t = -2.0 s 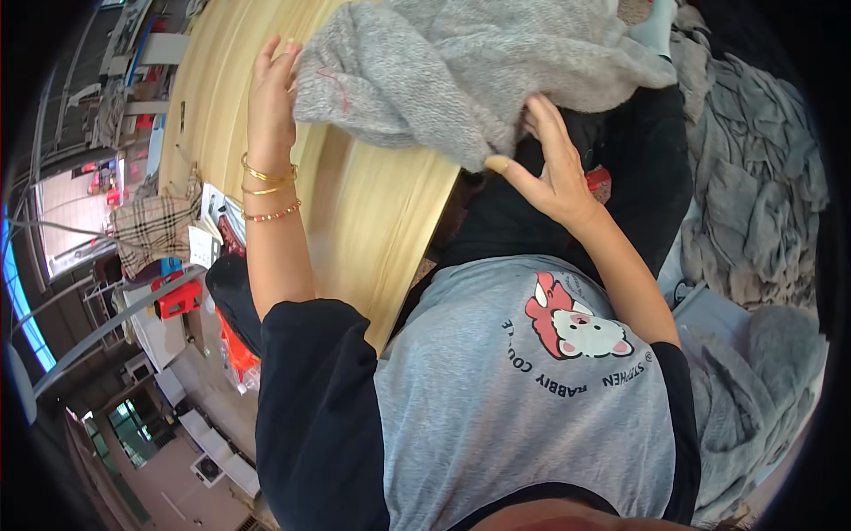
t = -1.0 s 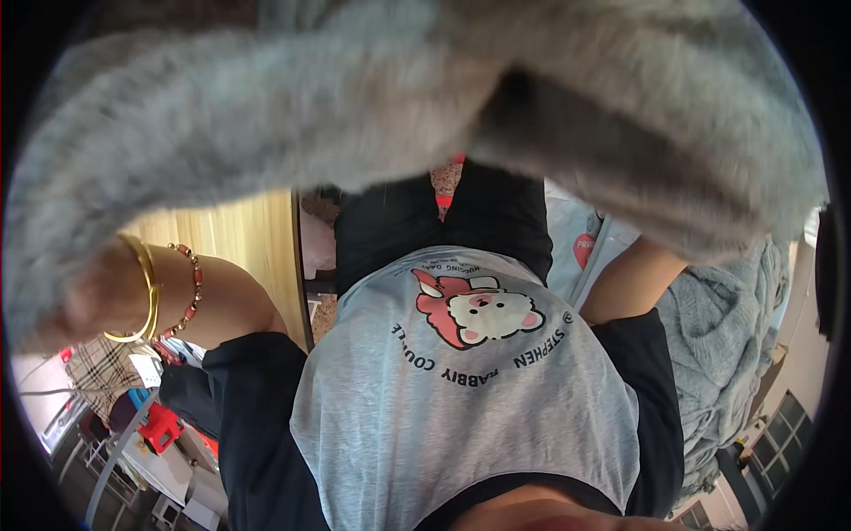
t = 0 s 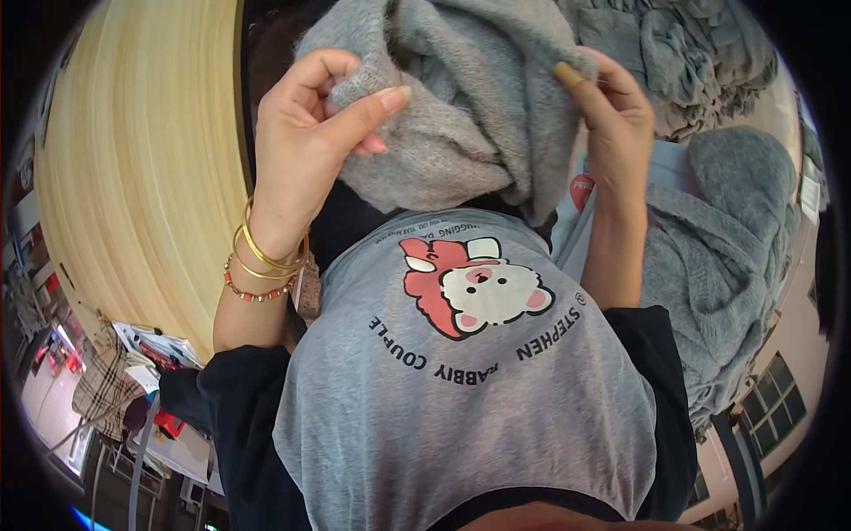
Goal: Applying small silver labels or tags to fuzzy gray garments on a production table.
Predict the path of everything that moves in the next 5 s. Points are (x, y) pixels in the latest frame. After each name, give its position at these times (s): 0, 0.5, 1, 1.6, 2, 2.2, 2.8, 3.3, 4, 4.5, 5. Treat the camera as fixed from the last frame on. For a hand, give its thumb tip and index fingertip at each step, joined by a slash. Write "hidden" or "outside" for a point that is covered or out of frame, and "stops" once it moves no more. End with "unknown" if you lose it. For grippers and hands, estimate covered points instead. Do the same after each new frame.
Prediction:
fuzzy gray cardigan with silver buttons: (452, 100) (478, 75) (458, 79) (448, 78) (426, 88) (414, 91) (423, 107) (423, 104) (438, 115) (434, 117) (444, 97)
left hand: (398, 95)/(375, 76) (448, 102)/(443, 85) (442, 106)/(459, 101) (439, 147)/(430, 81) (423, 129)/(405, 78) (409, 126)/(397, 79) (405, 140)/(407, 108) (404, 161)/(417, 138) (413, 173)/(426, 151) (414, 180)/(425, 160) (413, 152)/(428, 137)
right hand: (567, 75)/(568, 46) (452, 203)/(416, 189) (482, 143)/(480, 135) (471, 139)/(471, 122) (473, 121)/(449, 102) (447, 116)/(433, 84) (454, 130)/(442, 98) (470, 146)/(459, 120) (479, 157)/(469, 132) (475, 170)/(475, 147) (483, 139)/(471, 124)

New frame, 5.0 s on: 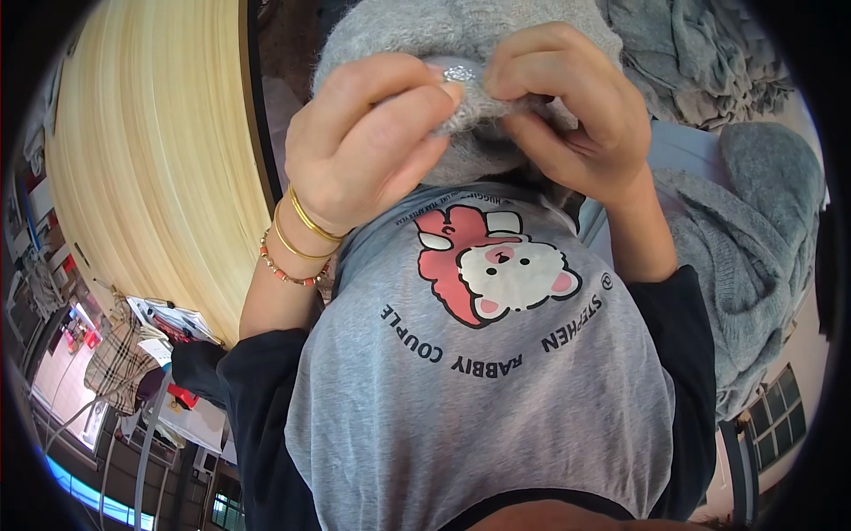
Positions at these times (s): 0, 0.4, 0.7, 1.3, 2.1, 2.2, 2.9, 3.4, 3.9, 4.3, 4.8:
fuzzy gray cardigan with silver buttons: (465, 56) (483, 32) (479, 60) (473, 60) (482, 70) (487, 74) outside (423, 10) (420, 59) (423, 59) (409, 53)
left hand: (432, 115)/(447, 96) (436, 94)/(467, 71) (438, 63)/(444, 51) (323, 23)/(350, 19) (370, 103)/(373, 92) (358, 101)/(363, 90) unknown
right hand: (510, 103)/(496, 84) (523, 88)/(506, 78) (555, 30)/outside (600, 81)/(585, 58) (661, 59)/(641, 37) (677, 55)/(655, 32) (760, 96)/(737, 55) outside (440, 33)/(434, 25) (448, 34)/(441, 24) (424, 27)/(421, 24)

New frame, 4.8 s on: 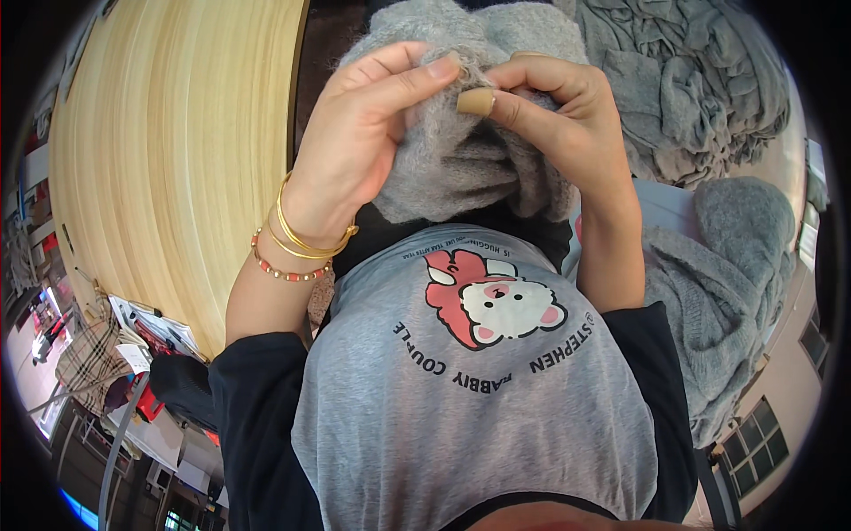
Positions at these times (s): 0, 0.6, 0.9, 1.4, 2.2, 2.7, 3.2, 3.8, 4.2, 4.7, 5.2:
fuzzy gray cardigan with silver buttons: (459, 119) (483, 109) (513, 118) (536, 104) (515, 123) (502, 135) (498, 153) (508, 135) (504, 124) (493, 123) (492, 129)
left hand: (445, 66)/(456, 61) (447, 83)/(472, 63) (493, 76)/(510, 65) (548, 121)/(557, 108) (519, 152)/(520, 118) (479, 147)/(501, 128) (470, 162)/(485, 151) (471, 173)/(498, 161) (477, 181)/(502, 169) (474, 196)/(494, 175) (470, 158)/(496, 130)
right hand: (475, 99)/(470, 94) (544, 145)/(537, 95) (602, 156)/(593, 124) (570, 179)/(573, 146) (539, 146)/(536, 107) (543, 153)/(548, 136) (530, 180)/(539, 166) (531, 183)/(537, 162) (526, 184)/(514, 152) (524, 171)/(506, 144) (521, 154)/(521, 130)

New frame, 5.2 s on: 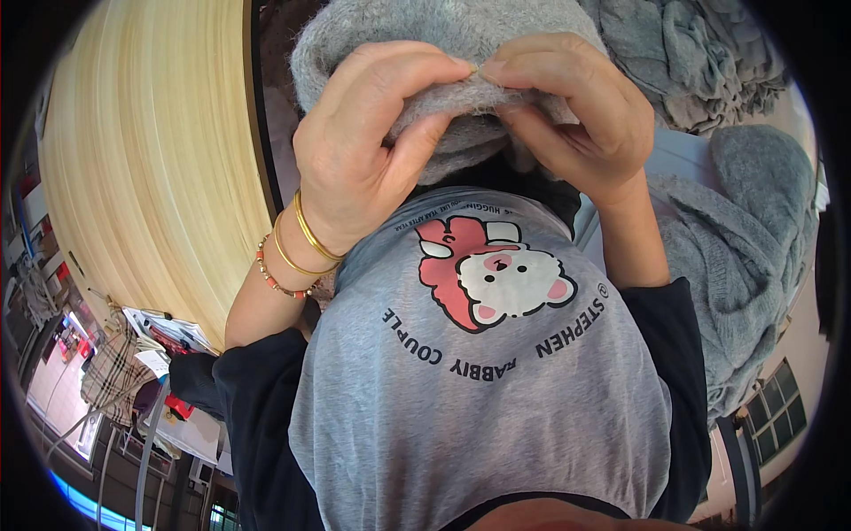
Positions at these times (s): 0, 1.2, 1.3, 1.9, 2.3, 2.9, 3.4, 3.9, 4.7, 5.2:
fuzzy gray cardigan with silver buttons: (459, 73) (454, 65) (453, 65) (461, 77) (462, 84) (464, 82) (481, 53) (462, 81) hidden hidden
left hand: (441, 110)/(461, 72) (448, 113)/(458, 99) (451, 116)/(458, 101) (434, 102)/(476, 55) (419, 84)/(492, 50) (467, 105)/(502, 57) (463, 121)/(487, 81) (338, 86)/(314, 49) unknown
right hand: (501, 97)/(492, 68) (511, 108)/(469, 72) (510, 106)/(468, 70) (519, 85)/(498, 42) (532, 95)/(519, 63) (536, 100)/(532, 68) (540, 131)/(538, 102) (538, 137)/(553, 96) unknown

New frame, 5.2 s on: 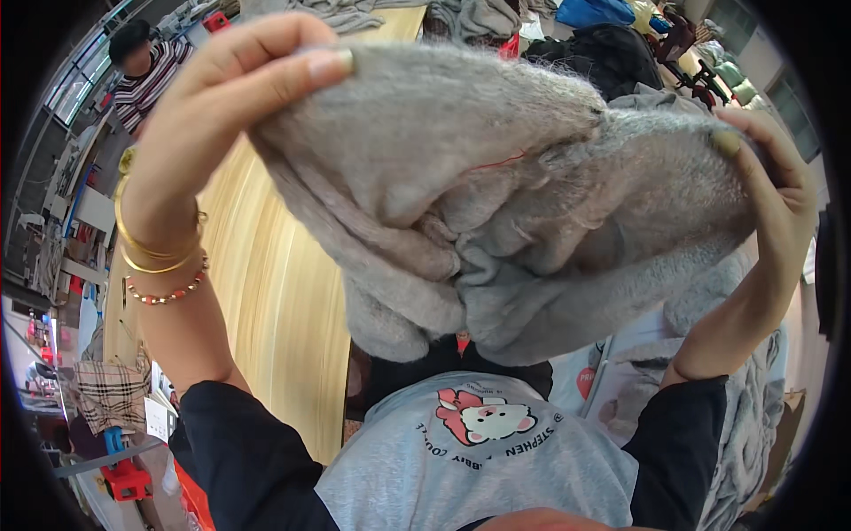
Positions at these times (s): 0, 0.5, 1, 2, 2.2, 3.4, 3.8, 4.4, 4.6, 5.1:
fuzzy gray cardigan with silver buttons: (492, 199) (468, 283) (457, 284) (488, 286) (490, 284) (472, 289) (484, 285) (487, 292) (486, 291) (486, 274)
left hand: (330, 67)/(336, 83) (392, 241)/(401, 242) (402, 264)/(405, 259) (461, 263)/(464, 255) (463, 255)/(467, 249) (470, 264)/(476, 260) (488, 269)/(493, 263) (495, 275)/(501, 269) (493, 276)/(498, 266) (488, 291)/(488, 268)
right hand: (726, 139)/(718, 114) (571, 225)/(567, 212) (567, 242)/(563, 230) (564, 248)/(562, 235) (560, 250)/(560, 237) (494, 293)/(490, 281) (525, 309)/(513, 291) (512, 299)/(511, 284) (512, 295)/(511, 281) (509, 293)/(507, 281)

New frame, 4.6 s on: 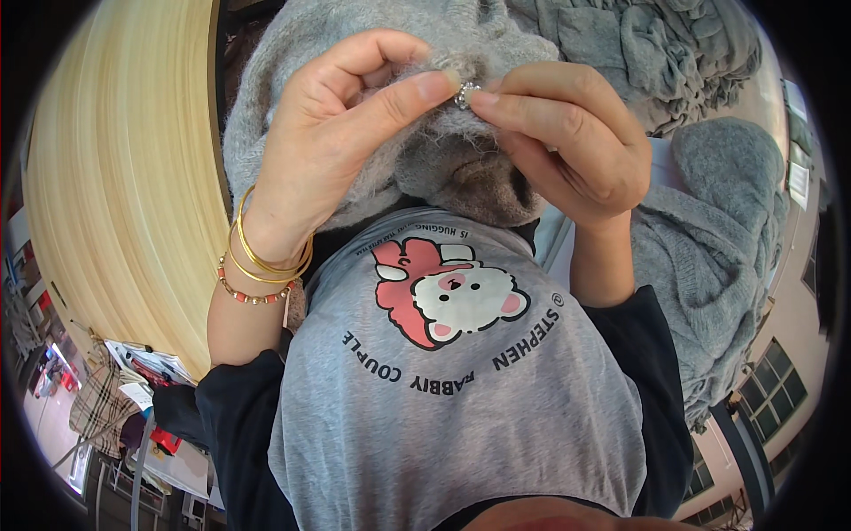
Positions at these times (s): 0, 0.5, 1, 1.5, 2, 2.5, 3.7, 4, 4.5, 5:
fuzzy gray cardigan with silver buttons: (425, 119) (422, 81) (401, 94) (396, 109) (401, 120) (396, 123) (405, 119) (408, 118) (394, 80) (400, 102)
left hand: (438, 87)/(448, 63) (432, 113)/(426, 68) (412, 119)/(406, 81) (421, 126)/(412, 107) (421, 141)/(421, 117) (419, 145)/(420, 126) (430, 131)/(424, 110) (420, 123)/(419, 105) (427, 139)/(428, 130) (410, 111)/(405, 82)
right hand: (485, 122)/(483, 98) (478, 114)/(472, 95) (451, 100)/(439, 65) (465, 117)/(460, 88) (477, 141)/(472, 105) (477, 154)/(485, 126) (475, 119)/(458, 89) (468, 114)/(450, 84) (474, 113)/(435, 89) (468, 95)/(442, 67)

